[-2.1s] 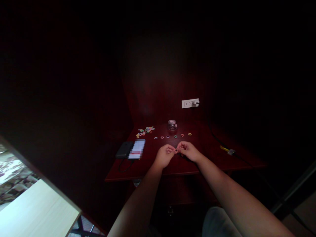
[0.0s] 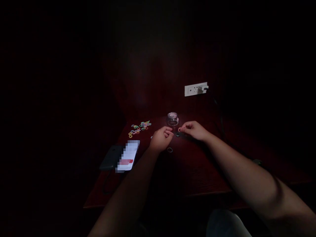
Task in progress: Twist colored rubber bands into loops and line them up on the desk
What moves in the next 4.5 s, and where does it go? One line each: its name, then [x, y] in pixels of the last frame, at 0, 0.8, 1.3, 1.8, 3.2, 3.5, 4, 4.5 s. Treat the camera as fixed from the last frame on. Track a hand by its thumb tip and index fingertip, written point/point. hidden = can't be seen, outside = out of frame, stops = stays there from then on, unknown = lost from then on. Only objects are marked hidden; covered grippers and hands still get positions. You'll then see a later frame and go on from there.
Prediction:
salmon-pink rubber band: [180, 130] [179, 136] [177, 135] [177, 135] [183, 134] [180, 148] [181, 144] [183, 157]
left hand: [172, 135]/[173, 131] [178, 139]/[179, 133] [177, 138]/[176, 133] [177, 139]/[176, 134] [168, 133]/[169, 135] [182, 149]/[178, 153] [181, 149]/[180, 149] [183, 159]/[182, 155]
right hand: [180, 130]/[182, 132] [177, 135]/[180, 136] [179, 139]/[178, 135] [178, 138]/[177, 136] [183, 136]/[189, 138] [180, 153]/[185, 154] [182, 153]/[183, 152] [182, 156]/[184, 159]

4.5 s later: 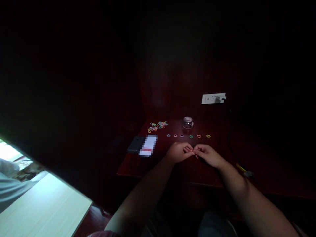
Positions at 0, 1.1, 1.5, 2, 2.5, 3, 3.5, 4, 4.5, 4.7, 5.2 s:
left hand: [194, 154]/[193, 151] [192, 160]/[189, 155] [193, 160]/[191, 155] [193, 160]/[192, 158] [192, 160]/[191, 158] [194, 161]/[193, 157] [194, 160]/[192, 158] [190, 155]/[188, 154] [189, 152]/[189, 153] stops
right hand: [193, 151]/[195, 155] [195, 160]/[193, 155] [194, 158]/[193, 157] [194, 159]/[192, 157] [198, 155]/[196, 156] [195, 158]/[194, 157] [193, 158]/[196, 159] [191, 156]/[190, 158] stops

